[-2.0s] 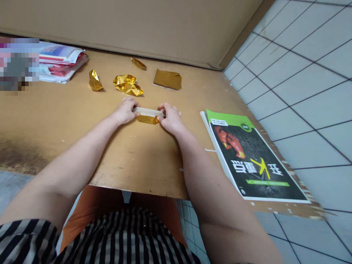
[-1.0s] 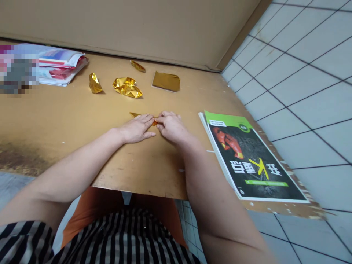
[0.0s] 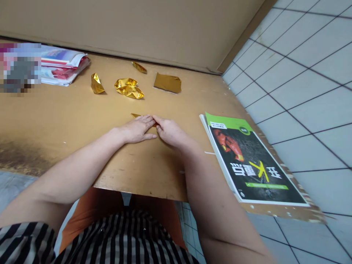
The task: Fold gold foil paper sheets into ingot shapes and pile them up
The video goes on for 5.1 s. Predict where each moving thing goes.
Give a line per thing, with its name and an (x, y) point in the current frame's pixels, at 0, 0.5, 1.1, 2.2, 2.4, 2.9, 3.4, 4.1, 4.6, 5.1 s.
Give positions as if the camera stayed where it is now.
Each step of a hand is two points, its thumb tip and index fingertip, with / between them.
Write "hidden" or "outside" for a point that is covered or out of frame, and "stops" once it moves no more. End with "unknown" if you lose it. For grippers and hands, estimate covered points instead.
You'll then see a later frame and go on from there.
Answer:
left hand: (155, 136)/(157, 122) (141, 131)/(140, 117) (147, 130)/(145, 121) (147, 133)/(151, 123) (147, 132)/(148, 123) (144, 127)/(144, 123) (143, 127)/(142, 124) (143, 125)/(143, 123) (144, 124)/(146, 122) (144, 125)/(146, 122)
right hand: (157, 126)/(147, 119) (158, 127)/(148, 122) (161, 127)/(152, 125) (144, 128)/(146, 120) (146, 129)/(147, 121) (146, 130)/(147, 122) (145, 129)/(148, 123) (149, 125)/(146, 121) stops

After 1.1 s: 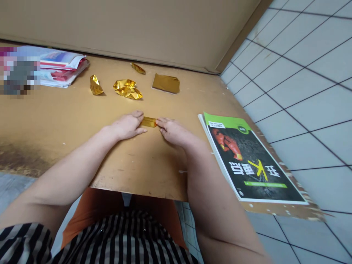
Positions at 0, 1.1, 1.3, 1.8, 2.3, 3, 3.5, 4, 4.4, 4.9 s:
left hand: (146, 130)/(143, 121) (146, 134)/(150, 123) (146, 133)/(147, 123) (143, 127)/(143, 124) (142, 128)/(141, 125) (142, 126)/(142, 123) (143, 125)/(145, 123) (143, 125)/(145, 123) (141, 125)/(143, 122) (139, 123)/(138, 126)
right hand: (160, 127)/(151, 125) (143, 129)/(145, 120) (145, 129)/(146, 122) (145, 130)/(146, 123) (144, 129)/(147, 123) (148, 125)/(145, 121) (150, 125)/(145, 121) (149, 127)/(146, 122) (149, 127)/(145, 122) (155, 124)/(150, 124)

